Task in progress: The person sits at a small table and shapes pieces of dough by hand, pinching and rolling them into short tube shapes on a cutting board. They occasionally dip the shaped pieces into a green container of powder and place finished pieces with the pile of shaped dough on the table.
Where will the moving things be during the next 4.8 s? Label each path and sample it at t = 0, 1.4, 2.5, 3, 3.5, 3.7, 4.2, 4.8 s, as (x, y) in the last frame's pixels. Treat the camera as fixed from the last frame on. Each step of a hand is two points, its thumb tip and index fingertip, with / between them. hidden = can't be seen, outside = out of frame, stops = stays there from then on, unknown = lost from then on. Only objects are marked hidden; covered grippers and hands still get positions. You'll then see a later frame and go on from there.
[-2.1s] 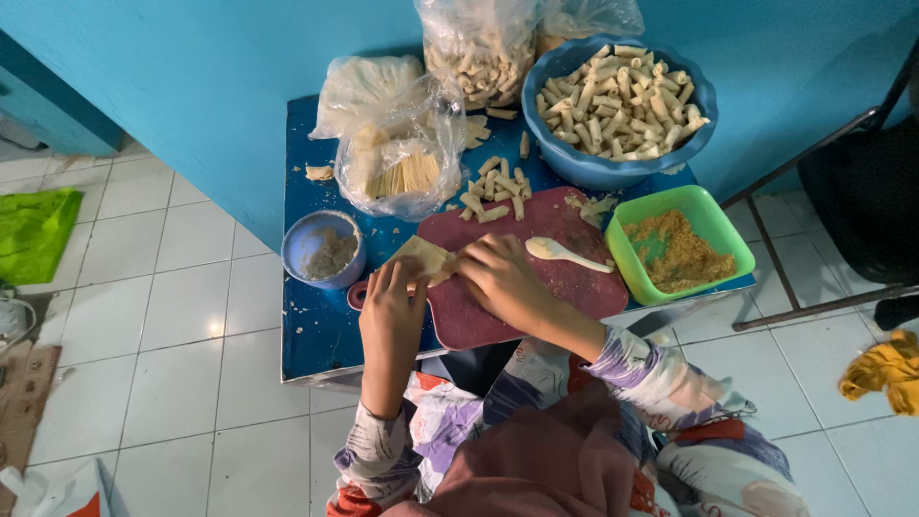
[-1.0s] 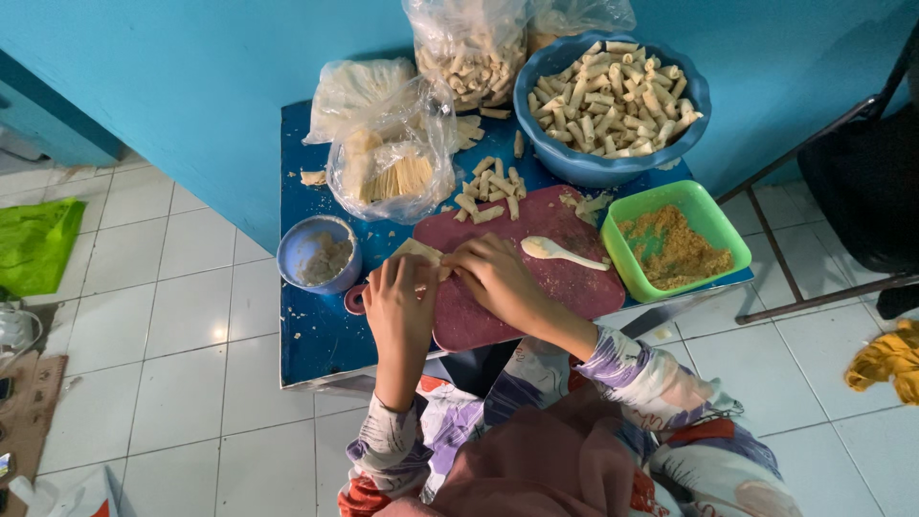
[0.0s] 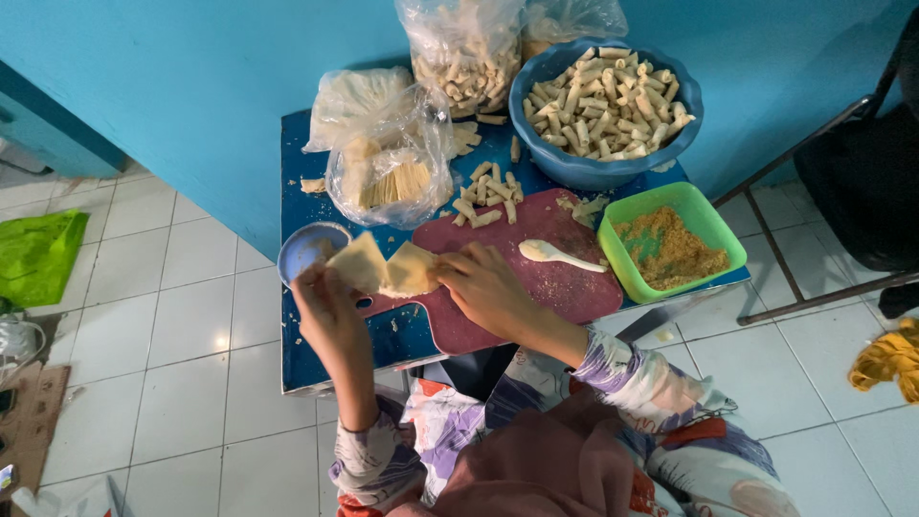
white plastic spoon: (554, 254) (554, 254) (554, 254) (554, 254) (554, 254) (551, 253) (545, 254) (516, 274)
thin dough wrapper: (358, 267) (484, 281) (509, 299) (547, 267) (498, 291) (510, 288) (510, 288) (508, 297)
thin dough wrapper: hidden hidden (490, 299) (427, 289) (422, 263) (413, 271) stops
left hand: (333, 275)/(326, 269) (503, 308)/(496, 295) (487, 319)/(491, 312) (394, 299)/(411, 278) (426, 280)/(418, 277) (434, 302)/(434, 297) (494, 331)/(504, 314) (479, 336)/(503, 306)
right hand: (450, 290)/(434, 276) (521, 302)/(508, 288) (535, 284)/(528, 288) (585, 242)/(576, 248) (515, 291)/(514, 282) (560, 265)/(559, 238) (558, 271)/(552, 251) (521, 292)/(514, 276)

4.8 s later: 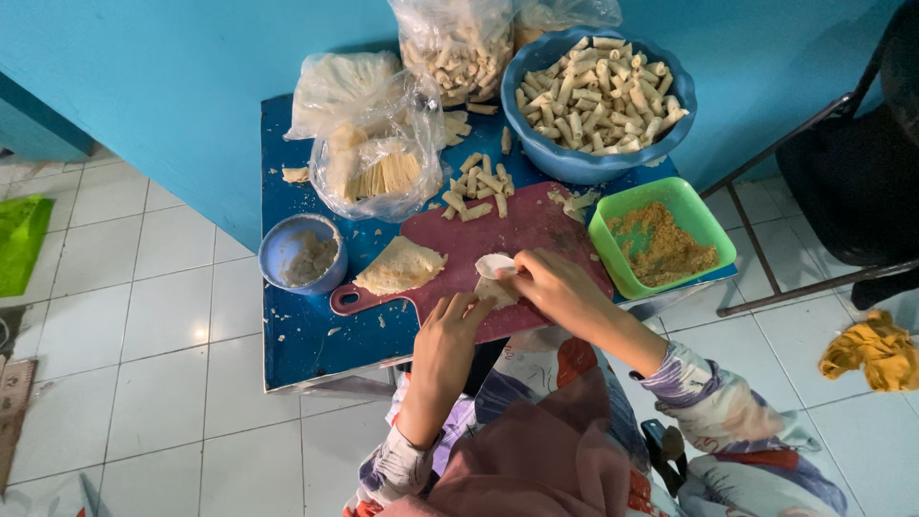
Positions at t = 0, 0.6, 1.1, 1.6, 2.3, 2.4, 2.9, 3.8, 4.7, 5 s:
white plastic spoon: (507, 269) (538, 231) (544, 244) stops
left hand: (467, 330)/(491, 299) (466, 326)/(485, 303) (481, 314)/(459, 299) (483, 313)/(454, 299) (472, 310)/(447, 303) (472, 310)/(449, 304) (472, 310)/(458, 311) (488, 310)/(483, 304) (483, 323)/(481, 302) (482, 309)/(480, 304)
right hand: (509, 285)/(503, 269) (547, 253)/(543, 248) (642, 240)/(672, 247) (630, 261)/(627, 259) (575, 238)/(589, 246) (524, 261)/(534, 266) (499, 308)/(494, 294) (514, 297)/(520, 288) (507, 316)/(495, 301) (498, 329)/(494, 301)

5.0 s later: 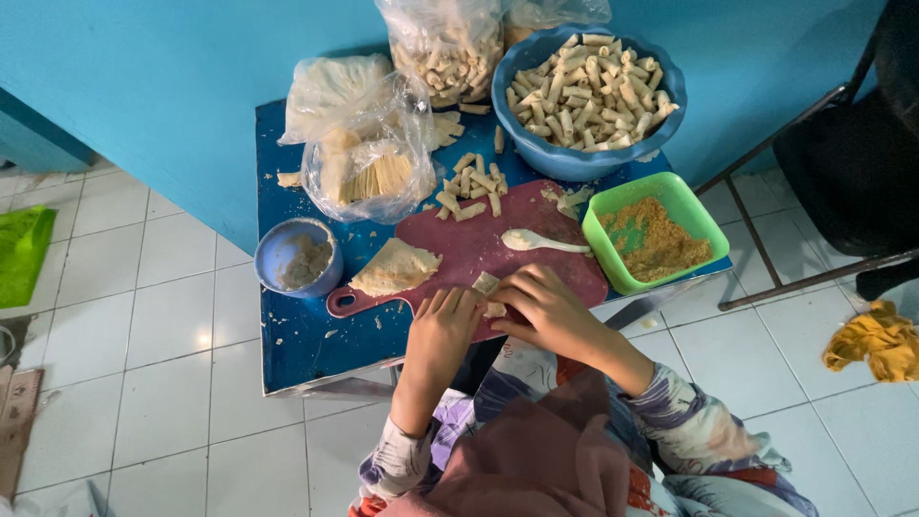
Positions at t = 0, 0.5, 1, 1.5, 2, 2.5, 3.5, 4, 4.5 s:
thin dough wrapper: (488, 294) (488, 292) (486, 286) (485, 288) (482, 281) (485, 283) (491, 274) (477, 271) (468, 288)
left hand: (481, 309)/(479, 303) (478, 311)/(474, 304) (480, 293)/(475, 286) (483, 310)/(481, 295) (475, 289)/(474, 280) (479, 299)/(475, 286) (470, 290)/(471, 269) (426, 275)/(409, 250) (422, 262)/(409, 257)
right hand: (498, 328)/(492, 300) (499, 323)/(494, 299) (498, 293)/(495, 286) (499, 310)/(491, 292) (497, 294)/(492, 275) (498, 291)/(493, 279) (504, 285)/(496, 267) (490, 282)/(481, 260) (487, 293)/(474, 276)

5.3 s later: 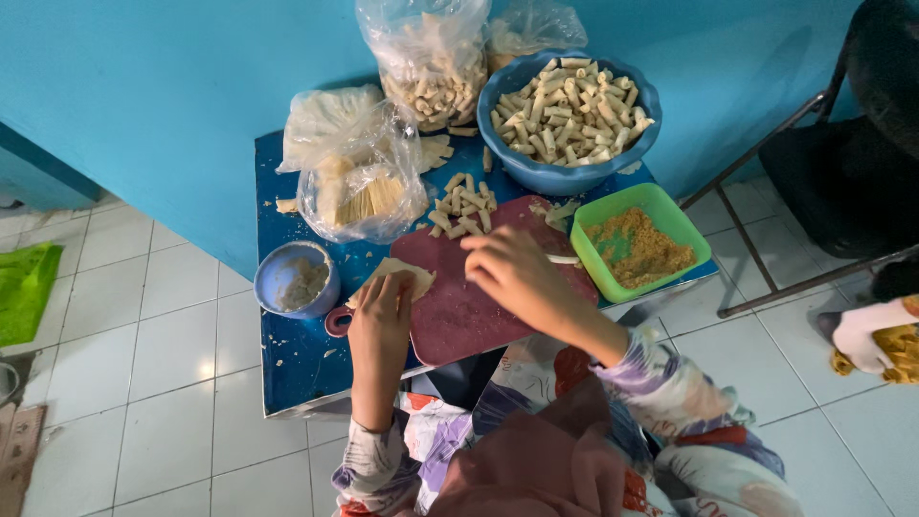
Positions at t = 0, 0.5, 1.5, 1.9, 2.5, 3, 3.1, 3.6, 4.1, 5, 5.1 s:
white plastic spoon: (557, 258) (557, 258) (557, 258) (557, 258) (557, 258) (525, 257) (518, 262) (496, 282) (500, 262) (521, 265) (521, 265)
thin dough wrapper: (399, 276) (399, 276) (405, 278) (471, 288) (485, 302) (491, 301) stops
left hand: (408, 289)/(408, 283) (419, 288)/(410, 280) (382, 281)/(387, 275) (444, 305)/(442, 283) (466, 308)/(454, 292) (476, 325)/(481, 301) (474, 329)/(482, 304) (477, 338)/(488, 303) (480, 337)/(489, 308) (479, 332)/(482, 308) (473, 327)/(471, 303)
right hand: (469, 279)/(477, 272) (447, 318)/(445, 308) (464, 305)/(457, 284) (494, 297)/(495, 263) (512, 293)/(503, 263) (542, 264)/(531, 241) (535, 271)/(525, 253) (513, 301)/(501, 289) (515, 281)/(503, 264) (579, 262)/(588, 259) (609, 231)/(616, 232)

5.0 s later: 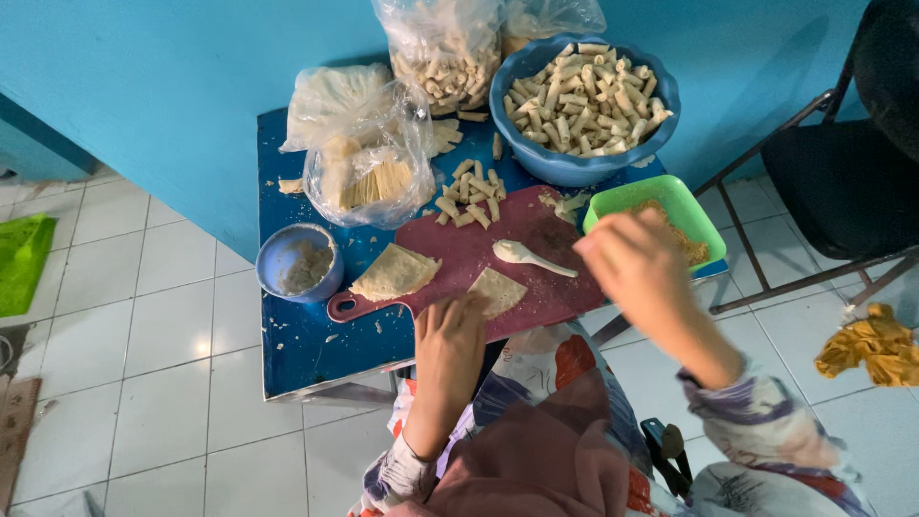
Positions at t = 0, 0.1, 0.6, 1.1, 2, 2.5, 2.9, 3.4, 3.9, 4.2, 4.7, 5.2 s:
left hand: (480, 322)/(484, 297) (474, 316)/(473, 293) (476, 310)/(463, 303) (481, 308)/(467, 293) (484, 309)/(466, 297) (482, 308)/(463, 292) (485, 303)/(484, 299) (492, 307)/(480, 309) (498, 317)/(482, 300) (489, 310)/(483, 302) (486, 302)/(479, 298) (484, 294)/(482, 289)
right hand: (583, 255)/(593, 252) (615, 225)/(622, 226) (620, 268)/(619, 261) (625, 258)/(623, 258) (498, 308)/(489, 295) (515, 287)/(519, 278) (520, 292)/(524, 281) (509, 299)/(509, 288) (517, 306)/(503, 293) (507, 324)/(503, 295) (502, 308)/(499, 294) (508, 294)/(502, 281)

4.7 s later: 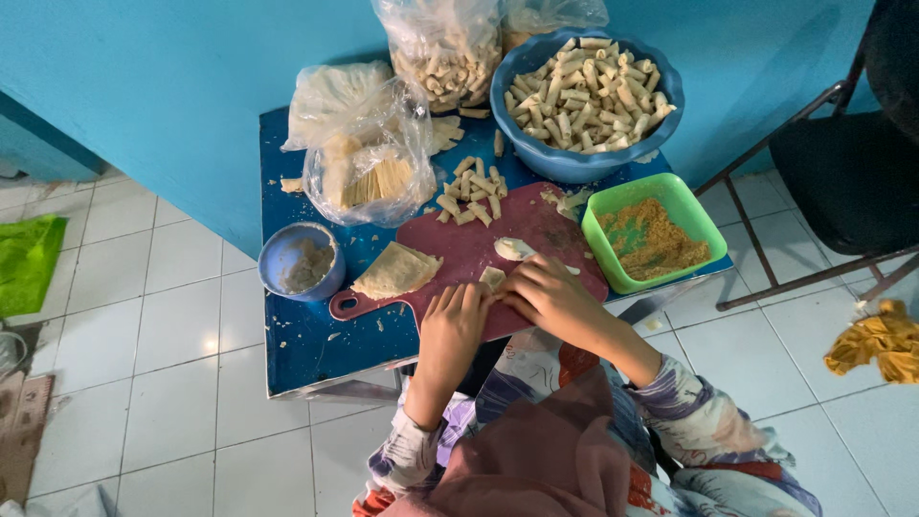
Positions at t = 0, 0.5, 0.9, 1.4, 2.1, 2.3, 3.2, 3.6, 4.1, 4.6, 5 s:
thin dough wrapper: (492, 284) (494, 280) (493, 278) (491, 273) (489, 272) (487, 266) (489, 241) (493, 236) (498, 229) stops
left hand: (489, 299)/(483, 295) (487, 291)/(485, 286) (490, 300)/(487, 292) (485, 282)/(484, 259) (478, 292)/(478, 270) (474, 292)/(472, 257) (409, 283)/(403, 282) (429, 282)/(408, 266) (426, 279)/(410, 266) (408, 272)/(401, 270) (382, 265)/(374, 263)
right hand: (505, 305)/(503, 291) (512, 291)/(506, 278) (510, 298)/(505, 284) (507, 287)/(501, 271) (506, 278)/(496, 262) (505, 284)/(491, 260) (497, 248)/(499, 241) (453, 274)/(442, 259) (443, 273)/(439, 260) (436, 270)/(442, 263) (435, 283)/(419, 268)

